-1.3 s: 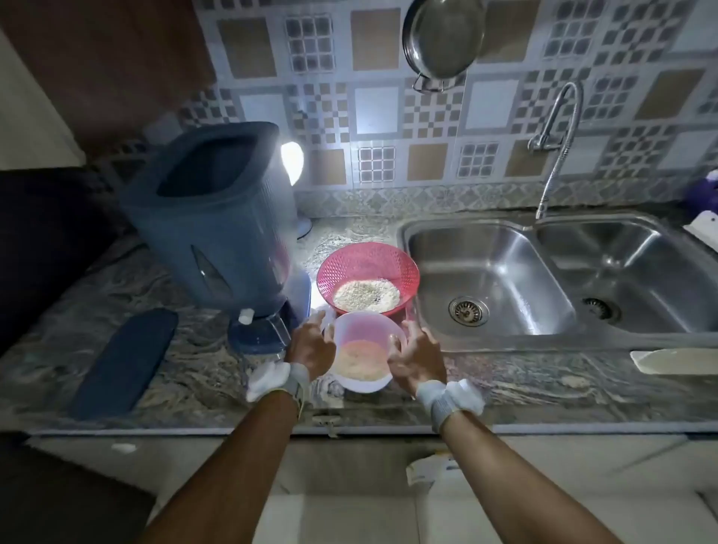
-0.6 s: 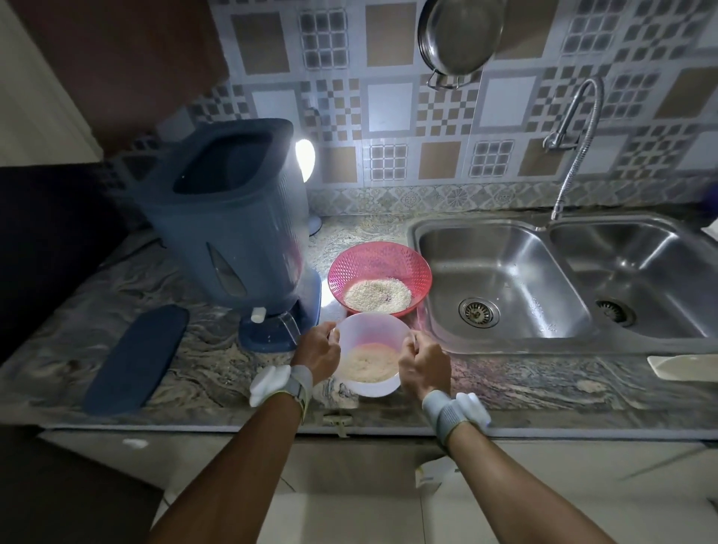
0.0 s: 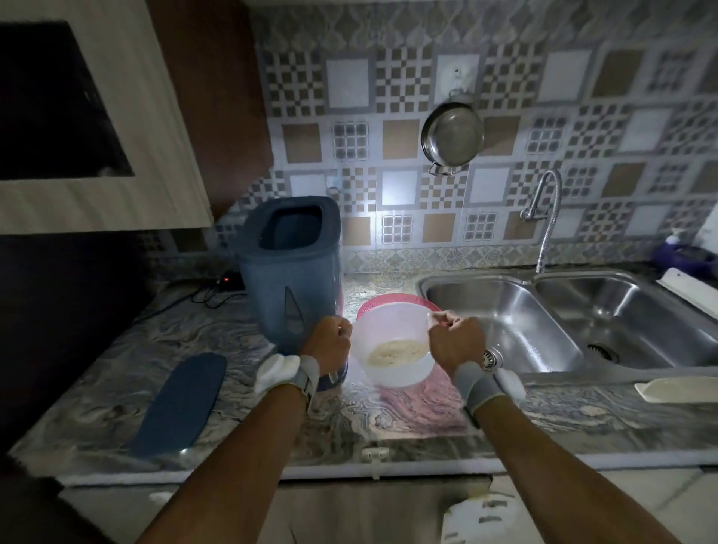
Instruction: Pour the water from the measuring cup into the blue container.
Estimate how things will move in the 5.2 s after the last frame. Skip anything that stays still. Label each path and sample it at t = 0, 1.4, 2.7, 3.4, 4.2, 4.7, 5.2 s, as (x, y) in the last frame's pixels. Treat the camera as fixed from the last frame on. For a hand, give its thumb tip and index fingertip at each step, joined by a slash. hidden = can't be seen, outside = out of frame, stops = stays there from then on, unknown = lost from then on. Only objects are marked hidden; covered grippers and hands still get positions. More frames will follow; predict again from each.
translucent plastic measuring cup: (394, 342) (352, 195) (327, 187) stops
left hand: (344, 328)/(346, 342) (259, 217)/(255, 219) (264, 236)/(257, 234) stops
right hand: (431, 319)/(427, 321) (382, 143)/(383, 158) (325, 134)/(332, 138) (311, 132)/(324, 138) (308, 133)/(323, 133) stops

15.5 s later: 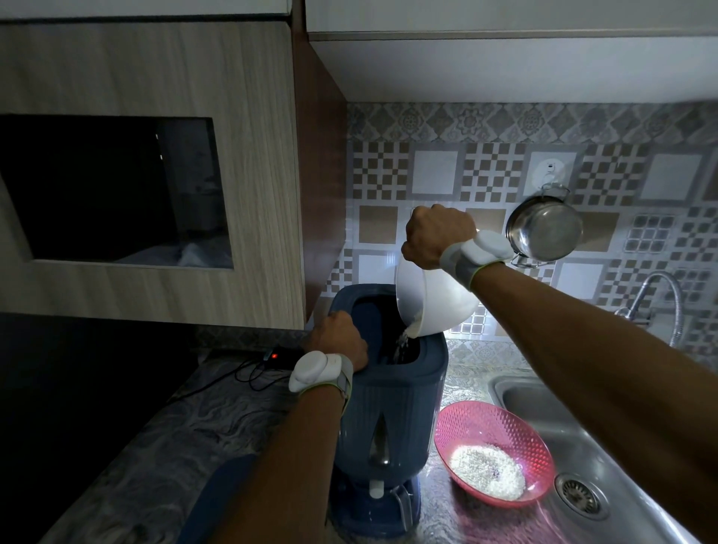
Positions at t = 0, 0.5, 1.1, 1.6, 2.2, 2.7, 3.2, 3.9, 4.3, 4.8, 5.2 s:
translucent plastic measuring cup: (434, 292) (433, 292) (431, 293) (432, 293) (430, 294) (429, 293) (427, 294) (424, 292) (415, 292) (399, 295) (386, 296)
right hand: (408, 241)/(422, 240) (406, 240)/(423, 242) (404, 240)/(419, 244) (406, 242)/(422, 247) (403, 245)/(418, 249) (401, 245)/(416, 250) (397, 245)/(414, 251) (387, 249)/(403, 252) (382, 250)/(401, 259) (366, 273)/(383, 278) (368, 295)/(371, 294)

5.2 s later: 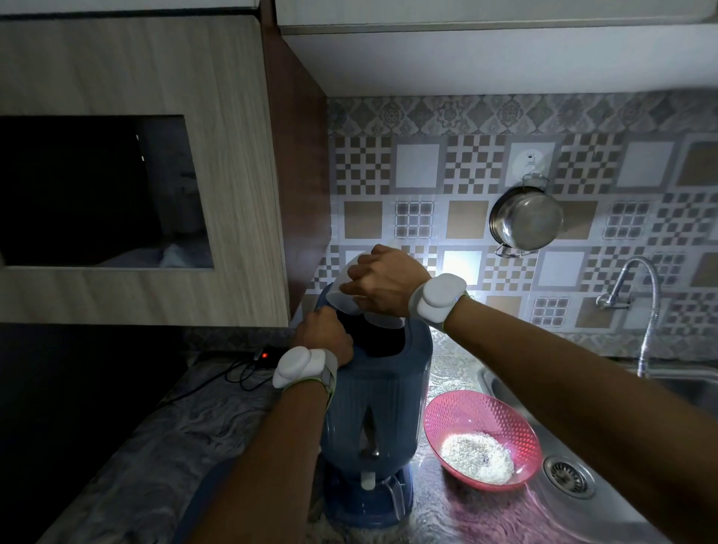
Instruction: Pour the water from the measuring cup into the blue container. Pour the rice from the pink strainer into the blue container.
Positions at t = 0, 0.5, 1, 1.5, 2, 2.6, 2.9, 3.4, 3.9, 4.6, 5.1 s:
translucent plastic measuring cup: (370, 289) (370, 296) (383, 294) (436, 300) (516, 452) (521, 540) stops
pink plastic strainer: (482, 441) (482, 441) (482, 441) (482, 441) (482, 441) (482, 441) (482, 441) (482, 441) (479, 436) (469, 441) (496, 407)
left hand: (340, 333)/(335, 333) (338, 333)/(330, 330) (334, 321)/(332, 325) (413, 360)/(393, 299) (522, 538)/(461, 411) outside/(479, 506) outside/(488, 522) (449, 525)/(441, 485) (458, 450)/(451, 431) (437, 450)/(422, 434) (474, 409)/(457, 405)
right hand: (352, 289)/(355, 288) (379, 282)/(379, 284) (398, 255)/(395, 254) (492, 262)/(489, 254) (581, 425)/(576, 429) (574, 525)/(564, 533) (570, 516)/(561, 526) (579, 490)/(557, 467) (517, 441)/(504, 432) (528, 448)/(523, 428) (563, 413)/(551, 401)

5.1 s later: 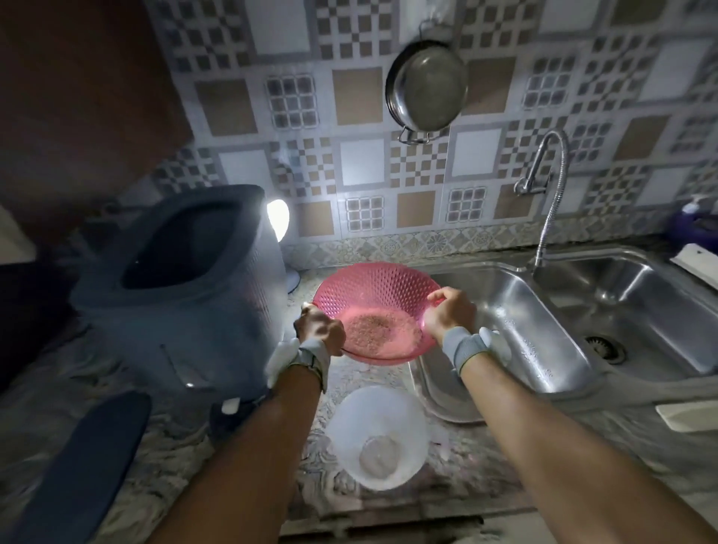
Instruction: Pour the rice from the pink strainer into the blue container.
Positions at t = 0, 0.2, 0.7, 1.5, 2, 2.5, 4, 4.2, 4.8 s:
pink plastic strainer: (378, 313) (392, 286) (324, 227) (248, 179) (245, 155) (233, 152) (216, 144) stops
left hand: (335, 322)/(324, 319) (339, 292)/(324, 288) (205, 255)/(217, 254) (64, 254)/(53, 276) (130, 274)/(100, 288) (121, 280)/(82, 291) (116, 280)/(116, 275) (114, 280)/(109, 285) (118, 281)/(116, 276)
right hand: (437, 312)/(429, 301) (460, 277)/(449, 271) (373, 237)/(373, 242) (163, 200)/(303, 171) (165, 188)/(286, 129) (154, 187)/(261, 116) (148, 194)/(226, 101) stops

